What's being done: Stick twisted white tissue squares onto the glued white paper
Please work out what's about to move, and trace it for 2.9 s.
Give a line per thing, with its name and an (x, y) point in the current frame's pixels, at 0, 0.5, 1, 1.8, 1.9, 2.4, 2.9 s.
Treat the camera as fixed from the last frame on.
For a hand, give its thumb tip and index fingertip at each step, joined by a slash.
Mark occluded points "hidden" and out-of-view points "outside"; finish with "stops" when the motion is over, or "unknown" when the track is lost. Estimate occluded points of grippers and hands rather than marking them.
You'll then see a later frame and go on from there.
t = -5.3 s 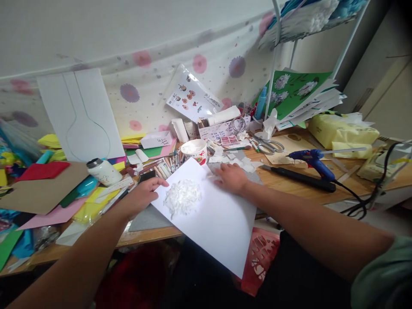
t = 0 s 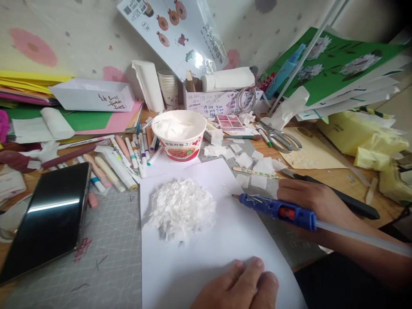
blue hot glue gun: (280, 210) (265, 211) (267, 192) (274, 214) (273, 212) (267, 187) hidden
left hand: (252, 304)/(268, 287) (256, 307)/(271, 285) (260, 304)/(271, 282) outside/(273, 281) outside/(273, 281) outside/(272, 278) outside/(277, 285)
right hand: (279, 210)/(287, 215) (265, 208)/(274, 213) (267, 191)/(276, 199) (274, 211)/(286, 220) (274, 209)/(286, 218) (273, 189)/(279, 195) unknown

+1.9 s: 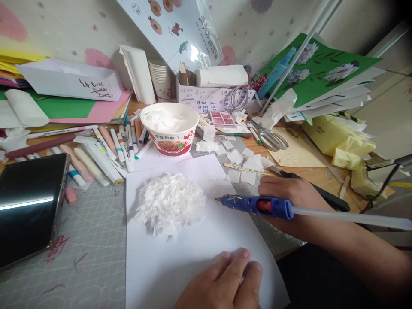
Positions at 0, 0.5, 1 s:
blue hot glue gun: (259, 206) (256, 183) hidden
right hand: (261, 203)/(271, 211) (261, 185)/(266, 190) unknown

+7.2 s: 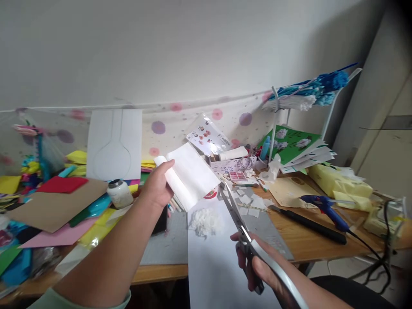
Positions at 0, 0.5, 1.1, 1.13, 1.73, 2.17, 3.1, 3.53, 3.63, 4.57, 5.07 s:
large silver scissors: (245, 233) (208, 264) (191, 258) (190, 257) (175, 250) (168, 241) (181, 235) (187, 233) (193, 234) (246, 260) (250, 265)
partly rolled white tissue sheet: (189, 175) (175, 196) (157, 221) (157, 221) (153, 227) (148, 235) (126, 230) (140, 220) stops
white tissue strip: hidden hidden hidden hidden hidden hidden hidden (182, 219) (182, 218) (204, 193) (208, 191)
right hand: (256, 257)/(235, 236) (202, 286)/(205, 278) (185, 277)/(189, 263) (184, 276)/(188, 262) (166, 263)/(174, 258) (153, 253)/(164, 251) unknown

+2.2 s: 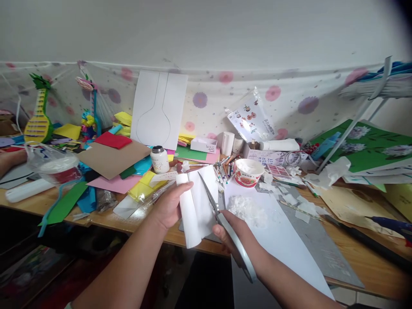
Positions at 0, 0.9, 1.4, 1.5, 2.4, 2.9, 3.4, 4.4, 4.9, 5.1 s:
large silver scissors: (223, 220) (237, 218) (244, 217) (253, 221) (332, 274) (340, 283) (352, 269) (345, 265) (348, 221) (348, 227)
partly rolled white tissue sheet: (196, 206) (167, 193) (178, 187) stops
white tissue strip: hidden hidden (216, 197) (217, 196) (247, 178) (252, 178) (265, 192) (205, 163) (198, 169) (198, 169)
small white tissue square: hidden hidden hidden hidden hidden hidden hidden hidden (275, 198) (292, 206)
left hand: (195, 183)/(200, 178) (183, 166)/(179, 160) (217, 189)/(215, 187) (221, 188)/(219, 186) (277, 185)/(282, 185) (286, 187)/(290, 182) (304, 205)/(313, 202) (230, 174)/(224, 173) (267, 203)/(273, 197) (281, 207)/(293, 203)

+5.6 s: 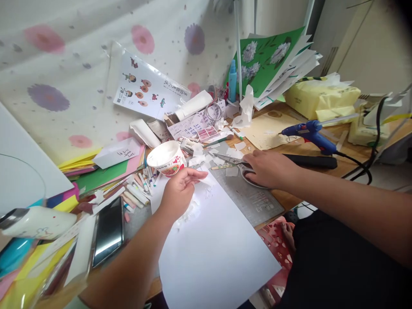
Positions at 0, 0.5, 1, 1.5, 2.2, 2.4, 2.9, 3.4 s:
small white tissue square: (202, 185) (203, 180) (203, 189) (199, 193) stops
left hand: (196, 183)/(201, 176) (187, 186)/(198, 181) (192, 194)/(207, 193) (187, 190)/(200, 190) (180, 186)/(192, 186) (177, 184)/(189, 183) (222, 215)/(216, 196) (216, 207)/(214, 192)
right hand: (246, 173)/(246, 166) (211, 179)/(212, 183) (210, 192)/(209, 195) (215, 209)/(204, 197) (221, 230)/(201, 196) (222, 233)/(201, 197) (259, 156)/(250, 137) (313, 168)/(300, 154)

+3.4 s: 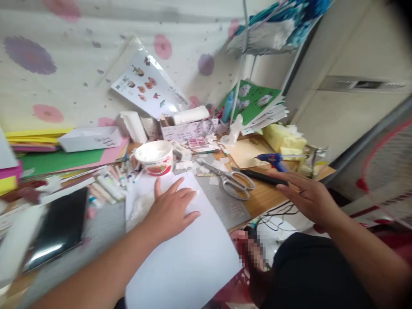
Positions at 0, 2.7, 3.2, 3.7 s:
blue hot glue gun: (272, 160) hidden (213, 190) hidden

